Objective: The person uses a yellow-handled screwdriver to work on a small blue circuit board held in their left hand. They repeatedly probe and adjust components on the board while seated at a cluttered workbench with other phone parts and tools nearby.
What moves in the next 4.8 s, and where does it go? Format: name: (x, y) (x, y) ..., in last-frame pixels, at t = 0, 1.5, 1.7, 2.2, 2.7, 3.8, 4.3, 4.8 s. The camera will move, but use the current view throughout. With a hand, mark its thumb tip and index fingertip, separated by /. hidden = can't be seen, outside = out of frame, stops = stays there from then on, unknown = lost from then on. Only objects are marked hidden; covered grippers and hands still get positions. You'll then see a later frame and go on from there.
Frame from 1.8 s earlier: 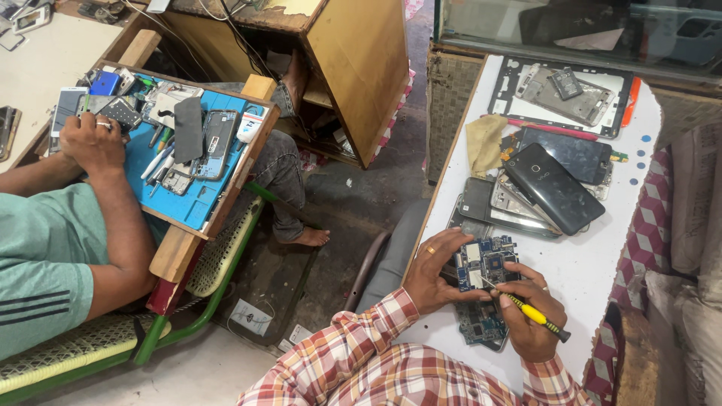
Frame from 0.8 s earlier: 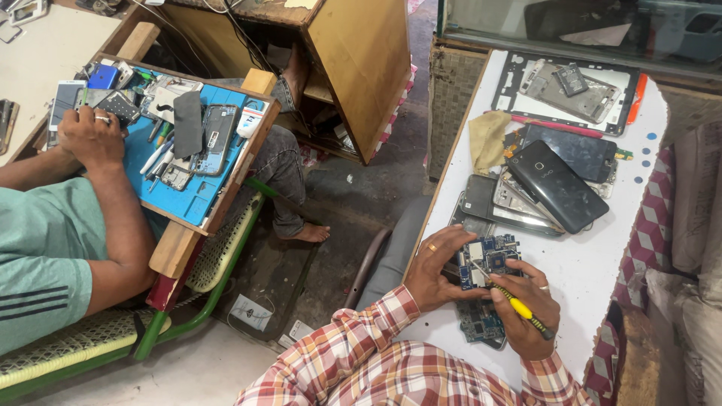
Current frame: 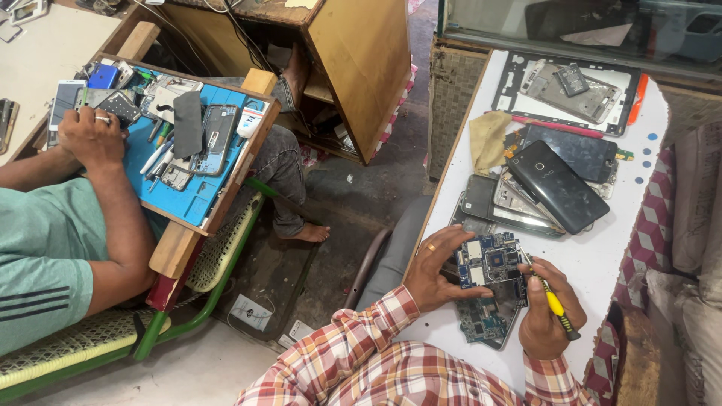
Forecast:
yellow-handled screwdriver: (553, 300) (551, 296) (551, 296) (552, 299) (542, 305) (521, 307) (524, 313) (527, 314)
right hand: (535, 281)/(535, 267) (534, 276)/(528, 264) (534, 276)/(528, 264) (536, 277)/(528, 265) (524, 287)/(521, 270) (494, 293)/(500, 281) (495, 296)/(499, 287) (497, 298)/(502, 288)

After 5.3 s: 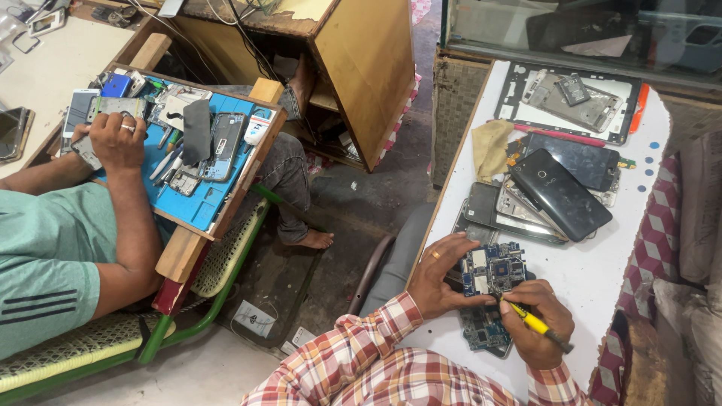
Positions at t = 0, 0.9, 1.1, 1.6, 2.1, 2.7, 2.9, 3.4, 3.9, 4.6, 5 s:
yellow-handled screwdriver: (534, 321) (540, 320) (534, 316) (532, 312) (524, 310) (522, 316) (522, 316) (519, 312) (523, 314) (522, 315) (538, 314)

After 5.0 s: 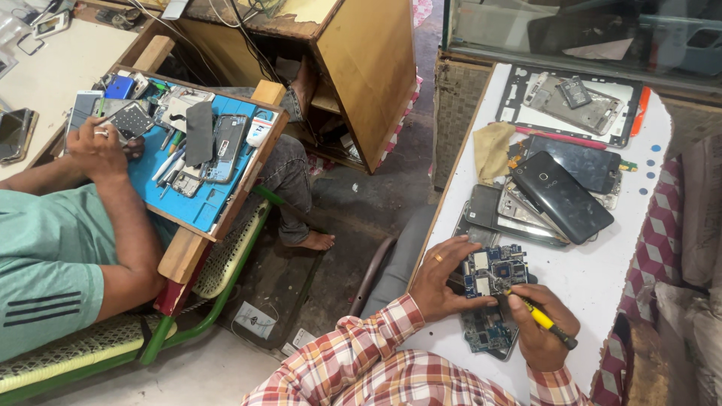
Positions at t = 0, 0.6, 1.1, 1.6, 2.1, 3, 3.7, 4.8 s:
yellow-handled screwdriver: (539, 317) (557, 307) (553, 308) (566, 313) (564, 316) (533, 312) (523, 318) (523, 308)
right hand: (515, 300)/(516, 290) (536, 284)/(536, 274) (533, 288)/(535, 280) (548, 290)/(550, 286) (544, 292)/(547, 287) (515, 296)/(521, 284) (493, 303)/(497, 292) (505, 301)/(507, 288)

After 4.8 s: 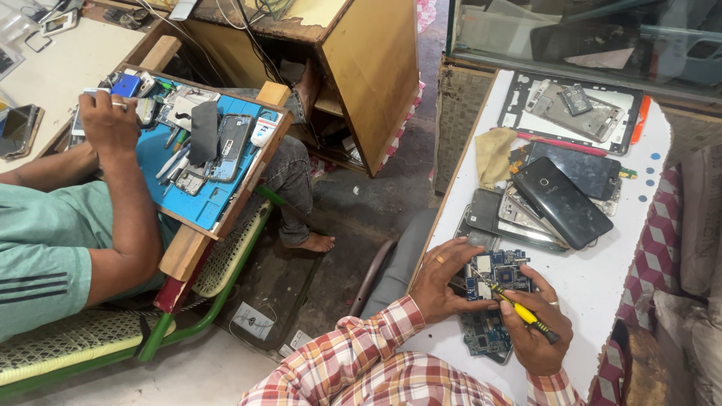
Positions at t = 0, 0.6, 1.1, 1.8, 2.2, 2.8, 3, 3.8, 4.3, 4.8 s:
yellow-handled screwdriver: (522, 311) (530, 315) (531, 320) (562, 311) (579, 310) (514, 315) (513, 316) (516, 319) (522, 314) (520, 312)
right hand: (504, 303)/(507, 291) (509, 305)/(510, 297) (511, 307)/(513, 298) (548, 297)/(552, 292) (566, 296)/(569, 290) (496, 309)/(501, 296) (494, 312)/(496, 299) (499, 312)/(500, 301) (503, 308)/(503, 296) (504, 307)/(505, 297)

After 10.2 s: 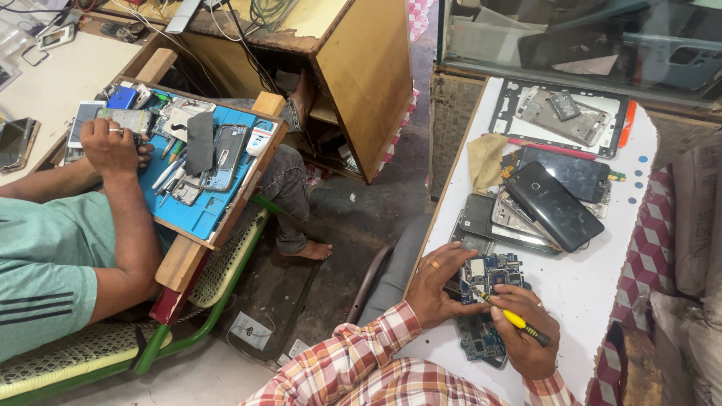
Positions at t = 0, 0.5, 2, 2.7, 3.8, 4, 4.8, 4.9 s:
yellow-handled screwdriver: (512, 316) (506, 317) (517, 319) (516, 316) (519, 314) (521, 320) (550, 308) (550, 310)
right hand: (495, 311)/(494, 300) (491, 312)/(491, 301) (499, 311)/(499, 302) (499, 306)/(500, 297) (503, 306)/(502, 294) (501, 310)/(500, 300) (533, 295)/(537, 286) (534, 294)/(540, 286)

